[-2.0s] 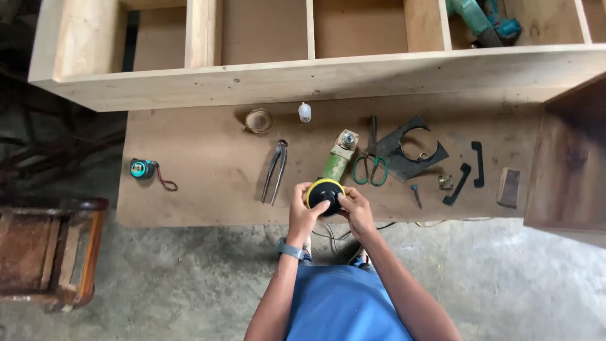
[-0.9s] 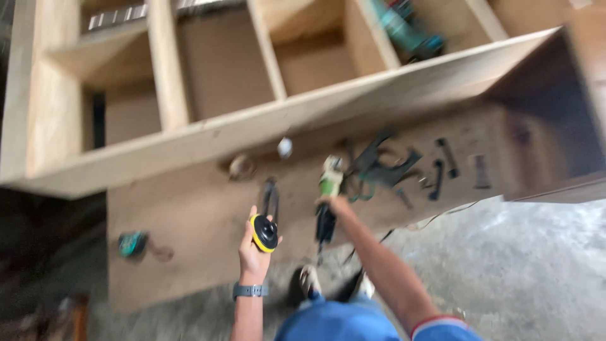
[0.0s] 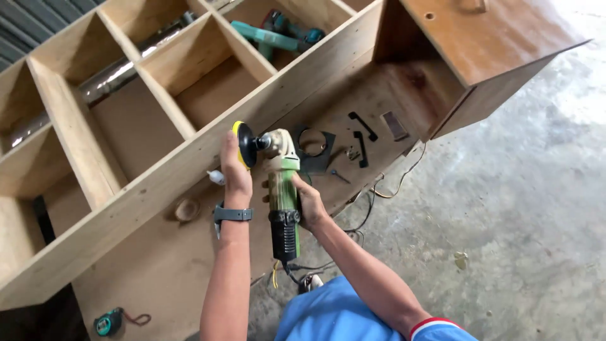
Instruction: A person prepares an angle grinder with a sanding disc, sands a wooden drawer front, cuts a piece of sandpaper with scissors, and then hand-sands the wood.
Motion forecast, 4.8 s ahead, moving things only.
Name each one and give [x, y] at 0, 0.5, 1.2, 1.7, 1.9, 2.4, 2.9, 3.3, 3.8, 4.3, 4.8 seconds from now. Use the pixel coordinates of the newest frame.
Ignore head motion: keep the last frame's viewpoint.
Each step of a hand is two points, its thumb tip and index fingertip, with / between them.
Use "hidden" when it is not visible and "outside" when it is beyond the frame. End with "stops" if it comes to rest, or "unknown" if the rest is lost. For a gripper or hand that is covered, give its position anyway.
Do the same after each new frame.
green angle grinder: [283, 194] [301, 195] [300, 194] [304, 194] [307, 192] [315, 191] stops
yellow and black sanding disc: [244, 145] [267, 131] [280, 128] [289, 126] [297, 125] [306, 121] [307, 128] [312, 127] [312, 128] stops
left hand: [229, 130]/[243, 125] [248, 119]/[260, 109] [267, 147]/[270, 118] [273, 134]/[280, 119] [282, 143]/[293, 118] [298, 135]/[292, 102] [306, 142]/[304, 117] [307, 137]/[306, 127] [299, 137]/[306, 123] [307, 138]/[309, 125] [305, 149]/[317, 125]
right hand: [287, 171]/[273, 177] [302, 184]/[294, 167] [330, 154]/[302, 155] [334, 151]/[301, 149] [336, 154]/[305, 151] [344, 153]/[316, 159] [344, 155]/[324, 156] [347, 158]/[322, 160] [346, 159]/[321, 163] [347, 160]/[319, 160] [353, 158]/[321, 158]

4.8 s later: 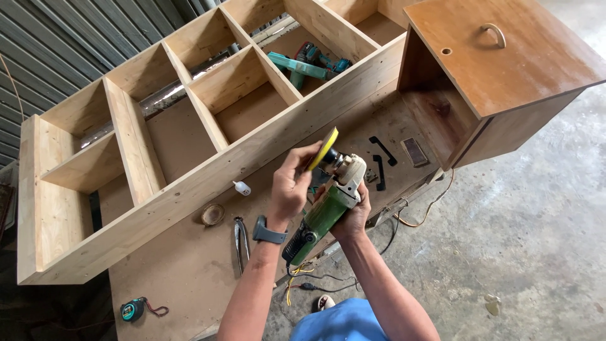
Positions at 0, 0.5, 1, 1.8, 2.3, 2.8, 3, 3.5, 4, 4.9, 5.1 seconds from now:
green angle grinder: [327, 211] [325, 211] [378, 224] [355, 226] [309, 235] [297, 233] [297, 231] stops
yellow and black sanding disc: [325, 150] [319, 170] [312, 188] [319, 162] [287, 174] [279, 172] [283, 170] [285, 169] [287, 167] stops
left hand: [311, 167]/[323, 145] [318, 152]/[330, 156] [291, 205]/[278, 198] [325, 166]/[323, 157] [295, 177]/[290, 155] [275, 182]/[277, 156] [276, 186]/[279, 160] [284, 186]/[279, 171] [276, 188]/[285, 164] [283, 178]/[286, 166] [280, 180]/[282, 157]
right hand: [362, 179]/[332, 177] [359, 179]/[330, 179] [406, 198]/[385, 197] [387, 197]/[359, 196] [334, 200]/[306, 205] [317, 196]/[298, 198] [311, 195]/[303, 193] [314, 191]/[305, 195] [323, 188]/[303, 187] stops

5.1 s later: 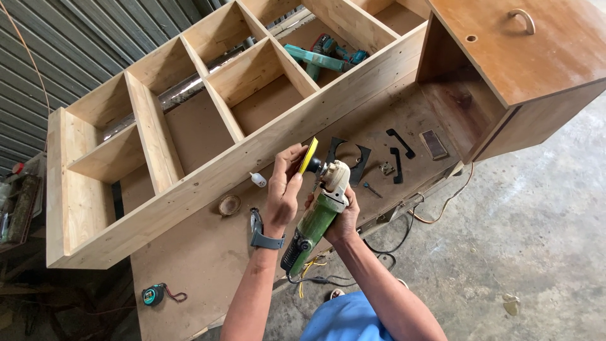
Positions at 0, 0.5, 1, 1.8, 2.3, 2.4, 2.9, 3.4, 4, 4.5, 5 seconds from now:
green angle grinder: [317, 220] [319, 216] [320, 214] [322, 208] [324, 207] [324, 205] [325, 205] [322, 207] [323, 209] stops
yellow and black sanding disc: [310, 158] [310, 154] [313, 150] [319, 145] [325, 142] [328, 141] [331, 141] [326, 145] [324, 151] [328, 152] [327, 156]
left hand: [299, 172]/[302, 149] [302, 165]/[305, 147] [305, 162]/[307, 143] [312, 157]/[313, 145] [321, 146]/[320, 127] [316, 155]/[324, 129] [321, 153]/[325, 138] [297, 109]/[310, 111] [278, 104]/[301, 130] [324, 108]/[329, 111] [343, 131]/[338, 131]
right hand: [343, 185]/[319, 183] [346, 181]/[321, 181] [345, 178]/[325, 178] [349, 175]/[326, 172] [352, 172]/[330, 173] [353, 173]/[331, 172] [353, 171]/[334, 174] [353, 175]/[328, 177] [354, 177]/[328, 179] [355, 176]/[333, 176] [352, 178]/[334, 176]

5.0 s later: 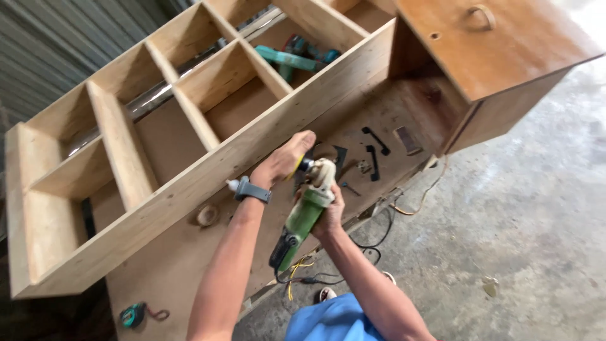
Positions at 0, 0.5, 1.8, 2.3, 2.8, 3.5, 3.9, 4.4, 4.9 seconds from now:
green angle grinder: [305, 215] [308, 213] [305, 212] [314, 213] [325, 209] [371, 206] [406, 226] [478, 258] [532, 284]
yellow and black sanding disc: [300, 159] [315, 152] [299, 152] [310, 157] [327, 154] [394, 165] [436, 196] [519, 242] [573, 260]
left hand: [314, 134]/[311, 132] [325, 144]/[325, 136] [310, 131]/[312, 142] [258, 138]/[268, 166] [275, 156]/[285, 186] [318, 227]/[320, 219] [358, 229]/[358, 233] [420, 222]/[414, 229] [418, 156]/[397, 128]
right hand: [328, 179]/[310, 179] [331, 182]/[313, 180] [347, 180]/[309, 175] [312, 189]/[322, 186] [326, 184]/[337, 183] [384, 187]/[385, 189] [423, 211]/[423, 215] [503, 250]/[499, 252] [562, 277]/[549, 274]

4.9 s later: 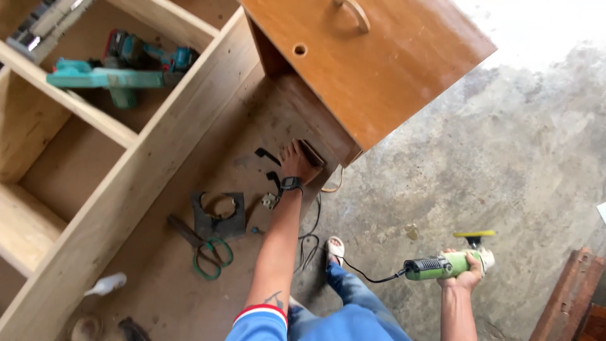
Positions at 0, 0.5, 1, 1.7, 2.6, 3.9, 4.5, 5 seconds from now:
green angle grinder: [448, 265] [388, 260] [303, 306] [275, 287] [261, 289] [256, 289] [287, 273] [368, 331]
yellow and black sanding disc: [474, 235] [370, 212] [262, 275] [232, 271] [222, 277] [214, 281] [245, 239] [404, 289]
small wooden sanding block: [310, 156] [191, 314] [202, 306] [203, 302] [195, 310] [191, 310] [190, 311] [159, 323]
left hand: [324, 165]/[294, 137] [217, 306]/[181, 292] [206, 303]/[201, 284] [221, 300]/[207, 294] [214, 307]/[201, 298] [209, 307]/[197, 297] [207, 306]/[196, 295] [176, 300]/[158, 291]
right hand: [469, 255]/[458, 251] [391, 240]/[375, 237] [291, 293]/[284, 290] [258, 279]/[256, 278] [244, 282]/[244, 280] [239, 284]/[239, 283] [272, 262]/[271, 254] [388, 322]/[385, 313]

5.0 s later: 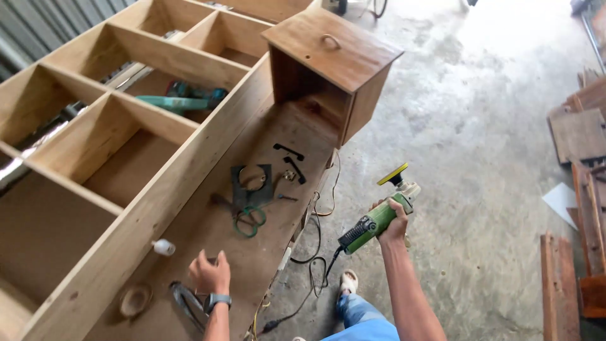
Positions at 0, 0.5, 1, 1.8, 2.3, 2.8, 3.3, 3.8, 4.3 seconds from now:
green angle grinder: [379, 219] [378, 159] [396, 111] [396, 100] [388, 106] [376, 118] [355, 144] [353, 142] [361, 130]
yellow and black sanding disc: [393, 174] [395, 122] [404, 77] [400, 65] [392, 69] [378, 80] [352, 106] [352, 107] [362, 95]
varnished wooden drawer with handle: [327, 71] [314, 76] [311, 84] [312, 81] [310, 76] [310, 71] stops
left hand: [220, 254]/[203, 250] [318, 87]/[309, 95] [327, 79]/[315, 87] [332, 75]/[320, 85] [328, 78]/[318, 87] [332, 75]/[319, 83] stops
right hand: [389, 202]/[386, 202] [386, 144]/[390, 145] [400, 95]/[404, 97] [398, 84]/[404, 86] [389, 91]/[396, 93] [375, 103]/[385, 104] [350, 132]/[364, 128] [345, 132]/[365, 130] [354, 120]/[373, 118]

